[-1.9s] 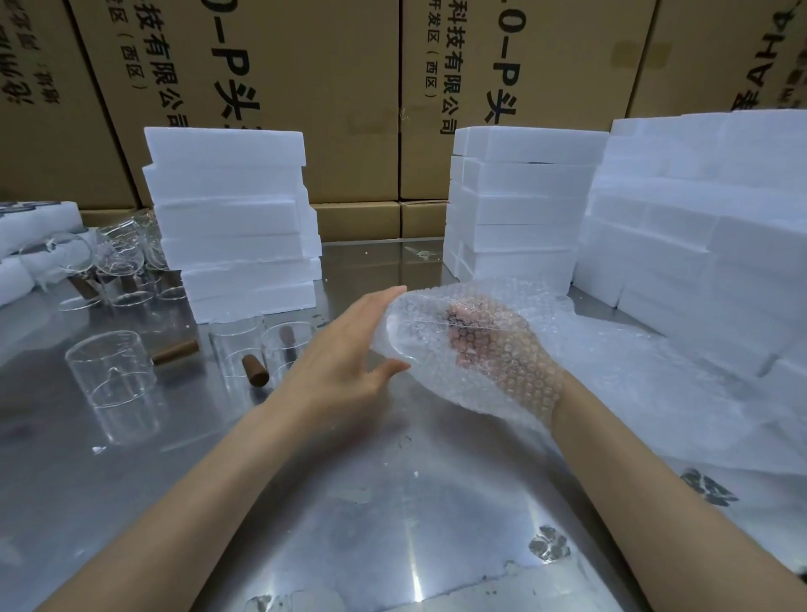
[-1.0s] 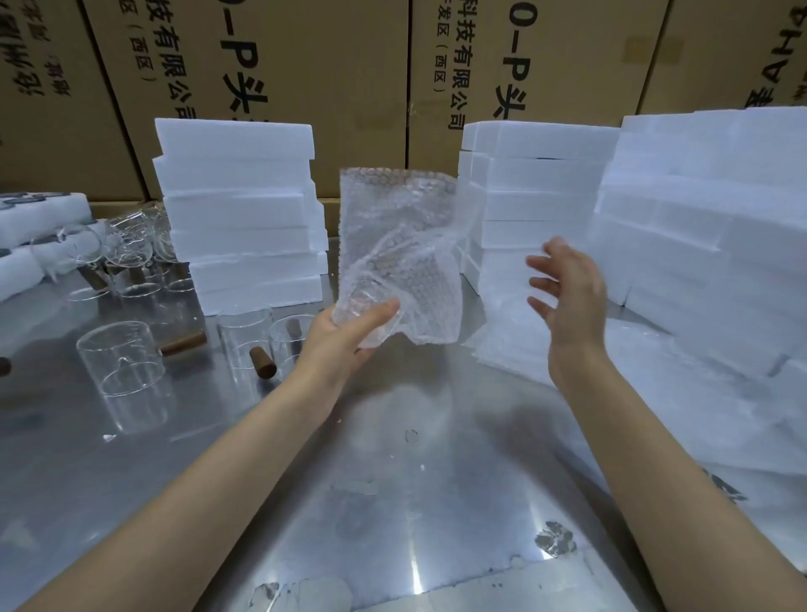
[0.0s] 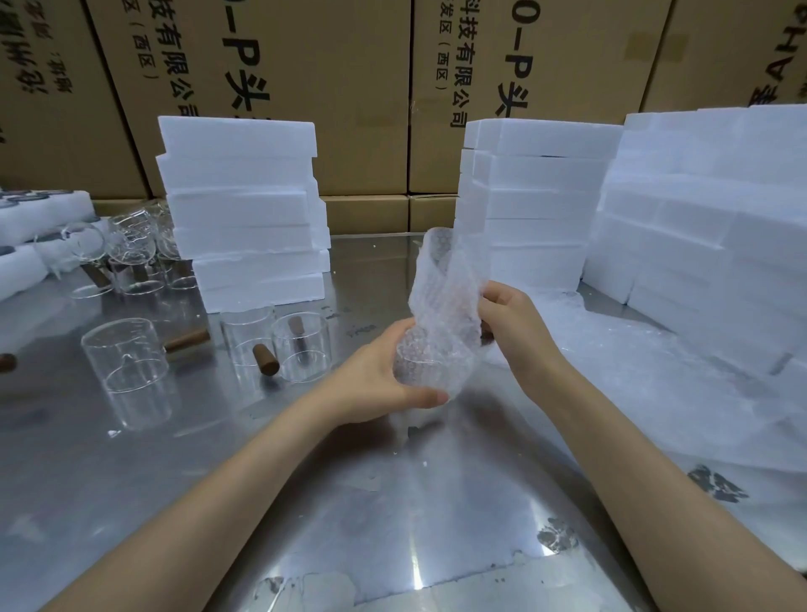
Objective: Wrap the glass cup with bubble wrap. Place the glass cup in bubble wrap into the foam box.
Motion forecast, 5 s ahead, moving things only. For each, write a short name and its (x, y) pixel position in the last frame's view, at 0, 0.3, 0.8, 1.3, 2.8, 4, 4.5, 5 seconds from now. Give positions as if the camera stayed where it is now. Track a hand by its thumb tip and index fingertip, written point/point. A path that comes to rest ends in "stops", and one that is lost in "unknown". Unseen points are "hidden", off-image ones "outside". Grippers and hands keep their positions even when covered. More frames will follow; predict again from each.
bubble wrap bag: (443, 315) (413, 315) (410, 343) (411, 352) (414, 354) (409, 360) stops
white foam box lid: (238, 136) (238, 136) (238, 136) (238, 136) (238, 136) (241, 139) (244, 131) (415, 223)
white foam box base: (237, 173) (237, 173) (237, 173) (237, 173) (237, 173) (241, 174) (246, 165) (409, 256)
left hand: (446, 394)/(431, 314) (442, 366)/(445, 318) (436, 355)/(434, 323) (432, 343)/(404, 321) (443, 372)/(425, 367) (152, 127)/(117, 140) (180, 117)/(181, 124) (367, 191)/(343, 213)
right hand: (455, 303)/(452, 312) (435, 312)/(426, 320) (429, 306)/(419, 295) (424, 330)/(443, 363) (423, 324)/(433, 368) (334, 141)/(333, 158) (309, 122)/(295, 139) (478, 221)/(476, 227)

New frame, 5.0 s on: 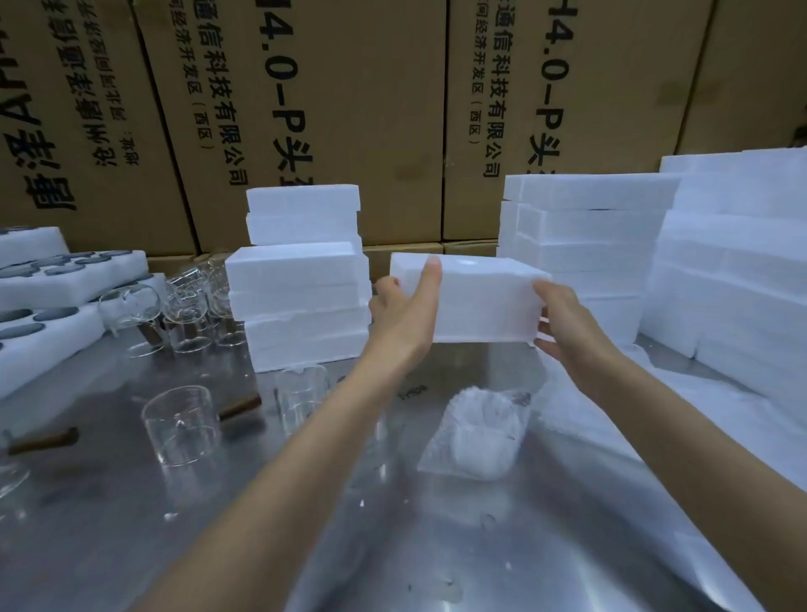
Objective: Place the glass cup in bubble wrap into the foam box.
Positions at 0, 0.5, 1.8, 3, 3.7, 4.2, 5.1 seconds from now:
glass cup with wooden handle: (484, 443) (484, 443) (485, 439) (452, 374) (455, 375) hidden hidden
bubble wrap bag: (477, 434) (477, 434) (475, 435) (456, 367) (458, 370) hidden hidden
white foam box lid: (469, 283) (494, 350) (457, 303) (437, 293) (469, 306) (476, 343) (485, 356)
white foam box base: (472, 322) (506, 397) (503, 404) (503, 404) (503, 404) (503, 404) (502, 414)
left hand: (426, 257)/(396, 275) (449, 335)/(420, 365) (434, 319)/(413, 316) (417, 308)/(399, 311) (446, 318)/(412, 305) (462, 354)/(427, 329) (470, 373)/(438, 339)
right hand: (536, 280)/(531, 284) (563, 338)/(568, 348) (510, 381)/(515, 415) (489, 337)/(497, 367) (582, 307)/(559, 307) (548, 313)/(535, 319) (546, 334)/(545, 360)

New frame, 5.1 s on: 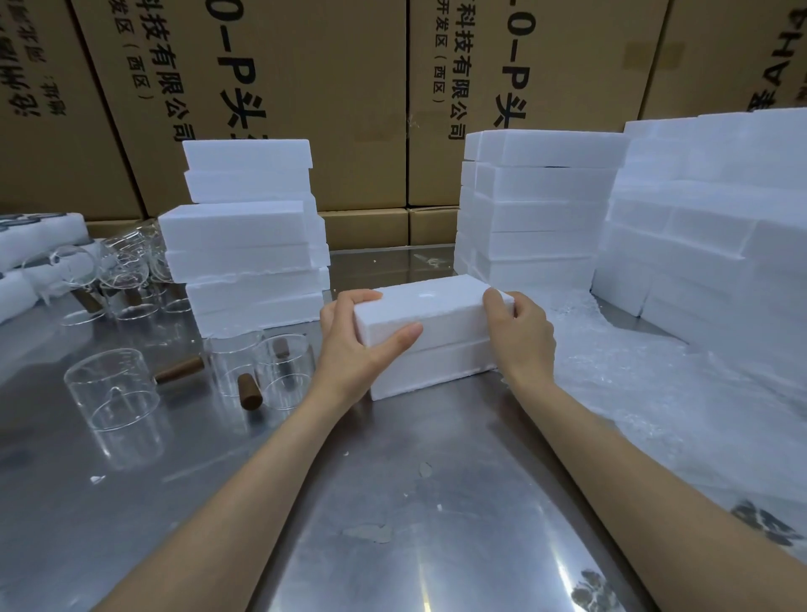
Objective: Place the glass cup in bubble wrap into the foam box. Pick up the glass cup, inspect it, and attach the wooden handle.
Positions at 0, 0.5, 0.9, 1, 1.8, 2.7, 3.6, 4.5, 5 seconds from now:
white foam box lid: (431, 312) (427, 311) (429, 312) (428, 311) (410, 284) (407, 248) (415, 249) stops
white foam box base: (434, 362) (429, 359) (433, 355) (433, 356) (419, 319) (402, 279) (416, 278) stops
left hand: (416, 329)/(384, 296) (416, 328)/(375, 281) (396, 299)/(357, 287) (394, 303)/(361, 290) (376, 284)/(372, 295) (384, 274)/(367, 264) (392, 293)/(385, 275) (351, 341)/(321, 283) (387, 346)/(376, 342)
right hand: (494, 291)/(492, 316) (486, 295)/(486, 304) (494, 291)/(491, 298) (491, 293)/(487, 303) (460, 263)/(457, 268) (402, 255)/(414, 235) (409, 293)/(423, 256) (418, 353)/(426, 341) (414, 350)/(422, 338)

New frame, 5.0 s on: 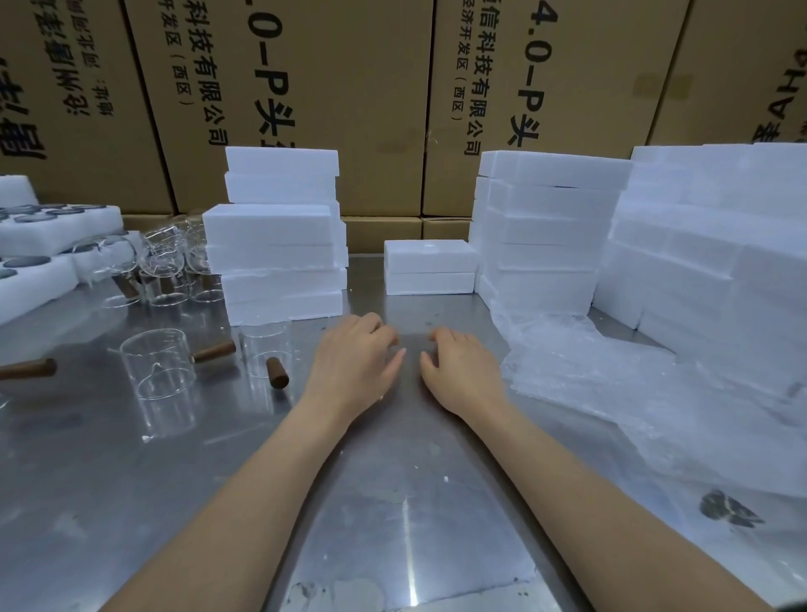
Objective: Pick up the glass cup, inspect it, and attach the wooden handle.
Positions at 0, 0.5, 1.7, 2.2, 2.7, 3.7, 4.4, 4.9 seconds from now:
glass cup with wooden handle: hidden (395, 358) (409, 330) (392, 349) (425, 335) (411, 339) stops
left hand: (403, 340)/(393, 336) (386, 305)/(396, 328) (446, 352)/(417, 307) (379, 295)/(401, 321) (409, 316)/(434, 308) (443, 339)/(422, 309) (406, 291)/(426, 323) (438, 319)/(423, 305)
right hand: (426, 347)/(433, 337) (426, 308)/(416, 339) (447, 318)/(437, 337) (427, 321)/(413, 358) (459, 319)/(453, 333) (450, 322)/(440, 342) (447, 312)/(441, 357) (436, 332)/(436, 363)

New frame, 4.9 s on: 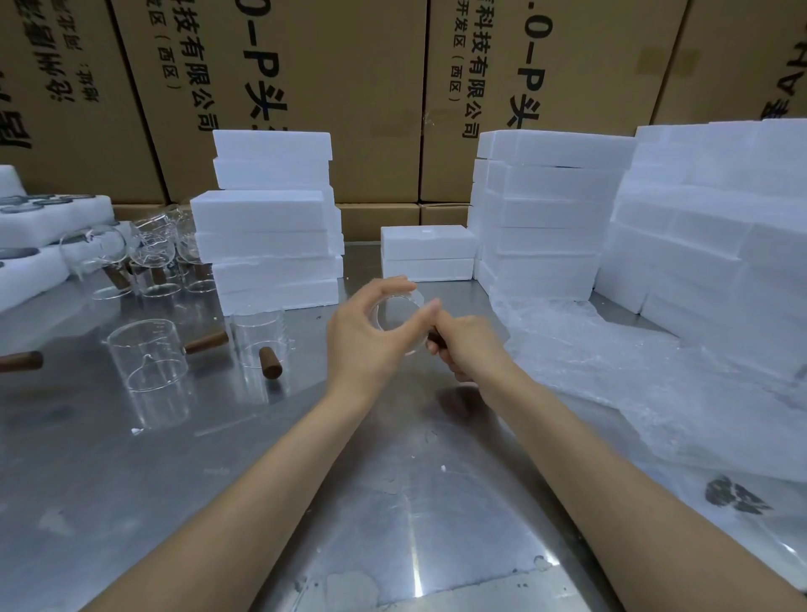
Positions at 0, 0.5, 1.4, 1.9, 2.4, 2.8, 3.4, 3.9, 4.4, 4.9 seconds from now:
glass cup with wooden handle: (402, 321) (420, 318) (408, 331) (408, 318) (393, 328) (405, 325) (383, 305) (413, 301) (417, 303) (422, 288)
left hand: (434, 304)/(419, 291) (411, 294)/(425, 279) (426, 301)/(405, 301) (407, 286)/(417, 300) (401, 295)/(408, 318) (426, 300)/(422, 302) (387, 283)/(390, 280) (426, 331)/(394, 275) (429, 330)/(401, 258) (424, 323)/(391, 271)
right hand: (433, 319)/(433, 350) (446, 329)/(455, 348) (440, 334)/(443, 356) (448, 284)/(440, 331) (429, 304)/(427, 346) (437, 337)/(446, 349) (437, 279)/(425, 304) (457, 285)/(436, 300) (402, 303)/(430, 288) (434, 280)/(424, 279)

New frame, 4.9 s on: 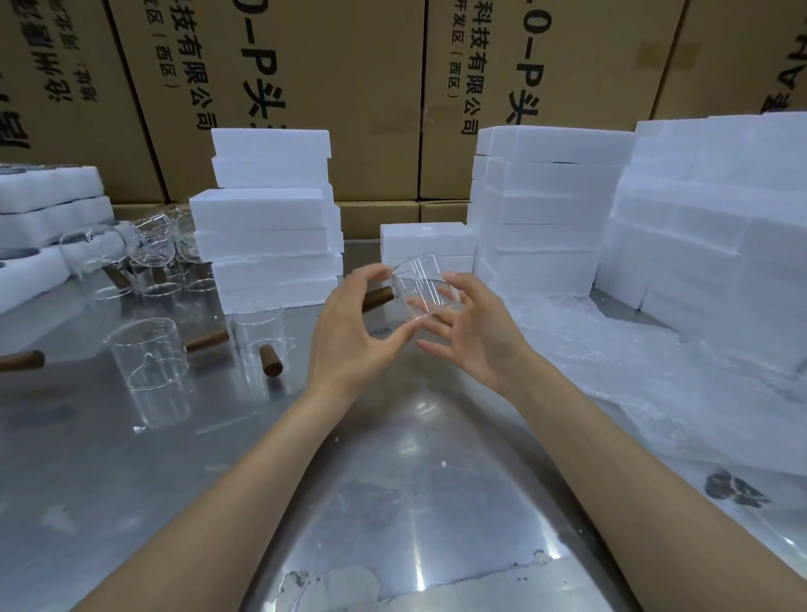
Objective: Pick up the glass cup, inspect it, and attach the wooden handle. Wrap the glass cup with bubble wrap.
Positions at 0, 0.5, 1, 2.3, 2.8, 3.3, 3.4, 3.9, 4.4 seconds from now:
glass cup with wooden handle: (421, 285) (425, 285) (405, 290) (426, 336) (429, 342) (430, 343) (431, 344) (433, 351) (433, 351)
bubble wrap bag: (571, 336) (571, 336) (571, 336) (571, 336) (571, 336) (540, 302) (527, 288) (417, 246) (433, 279)
left hand: (423, 319)/(390, 268) (432, 325)/(382, 253) (417, 315)/(390, 262) (426, 347)/(416, 324) (443, 344)/(428, 319) (434, 333)/(422, 312) (430, 329)/(425, 315) (461, 310)/(458, 282) (380, 260)/(410, 249)
right hand: (433, 277)/(424, 276) (434, 276)/(419, 290) (426, 279)/(411, 287) (463, 308)/(455, 311) (489, 305)/(488, 291) (546, 279)/(533, 289) (533, 253)/(530, 263) (426, 267)/(445, 275) (493, 237)/(468, 262)

